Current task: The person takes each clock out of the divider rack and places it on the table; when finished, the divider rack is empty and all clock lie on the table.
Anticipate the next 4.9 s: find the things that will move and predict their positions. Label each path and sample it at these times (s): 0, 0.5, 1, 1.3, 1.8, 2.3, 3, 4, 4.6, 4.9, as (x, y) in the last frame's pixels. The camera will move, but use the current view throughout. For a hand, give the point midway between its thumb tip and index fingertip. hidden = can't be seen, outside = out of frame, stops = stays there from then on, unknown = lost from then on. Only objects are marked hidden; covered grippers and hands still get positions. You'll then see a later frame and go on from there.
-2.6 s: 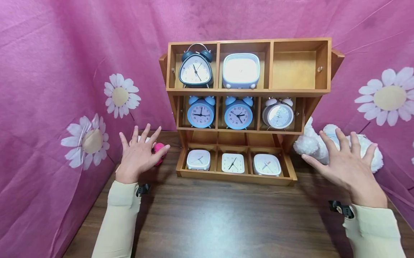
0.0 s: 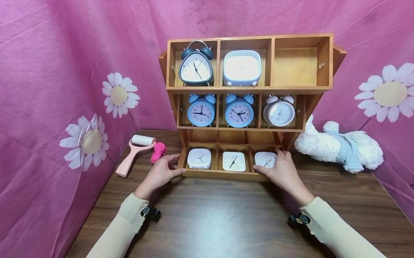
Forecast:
white rounded clock with gold hands: (267, 162) (266, 162) (266, 162) (266, 161) (266, 160) (268, 156) (273, 153) (309, 167) (320, 177) (319, 179)
right hand: (272, 159) (273, 162) (272, 163) (272, 163) (272, 161) (276, 154) (281, 152) (318, 165) (329, 178) (329, 179)

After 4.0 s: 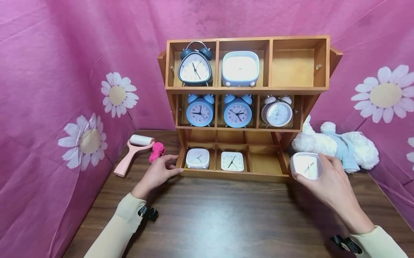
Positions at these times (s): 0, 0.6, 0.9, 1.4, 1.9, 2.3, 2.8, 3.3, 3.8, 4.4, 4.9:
white rounded clock with gold hands: (307, 166) (317, 177) (316, 179) (316, 179) (317, 178) stops
right hand: (315, 165) (326, 177) (326, 179) (326, 178) (328, 178) (329, 176) (329, 174) (322, 169) (307, 165) (281, 160) (262, 157)

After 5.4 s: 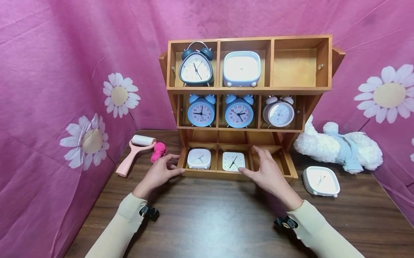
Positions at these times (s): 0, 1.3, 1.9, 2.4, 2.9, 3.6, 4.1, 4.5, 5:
white square clock with black hands: (234, 161) (234, 161) (231, 161) (230, 160) (231, 160) (230, 159) (229, 160) (229, 158) (229, 153)
right hand: (252, 158) (237, 157) (235, 157) (233, 158) (233, 159) (233, 161) (232, 162) (232, 160) (232, 154)

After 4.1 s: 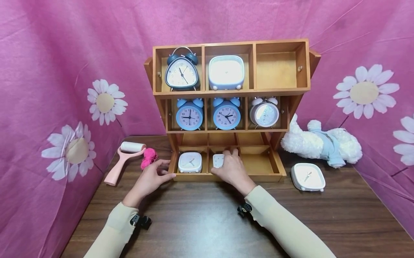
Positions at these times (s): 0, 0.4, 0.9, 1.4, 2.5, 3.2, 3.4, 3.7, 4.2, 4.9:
white square clock with black hands: (220, 161) (219, 160) (219, 155) (226, 159) (281, 162) (316, 173) (325, 175) (334, 178) (342, 180) (341, 186)
right hand: (222, 163) (222, 161) (222, 156) (229, 159) (287, 160) (323, 170) (335, 172) (345, 174) (354, 176) (352, 180)

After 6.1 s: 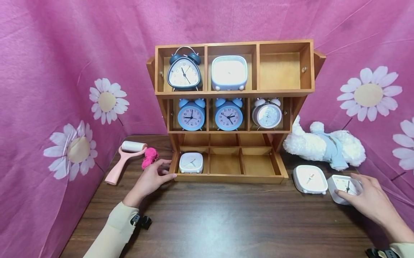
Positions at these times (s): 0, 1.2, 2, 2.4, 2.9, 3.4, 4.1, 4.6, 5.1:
right hand: (355, 182) (332, 171) (272, 170) (247, 167) (227, 167) (213, 165) (198, 160) (194, 160) (192, 161)

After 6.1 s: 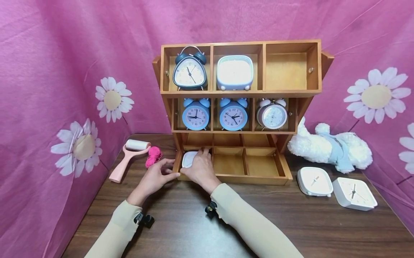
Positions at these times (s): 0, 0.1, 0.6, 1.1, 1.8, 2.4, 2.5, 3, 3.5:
small white rounded clock: (191, 160) (191, 159) (191, 157) (191, 155) (187, 162) (188, 178) (188, 180) (188, 188) (188, 191)
right hand: (194, 160) (194, 160) (193, 159) (192, 157) (188, 163) (192, 180) (191, 181) (191, 190) (192, 191)

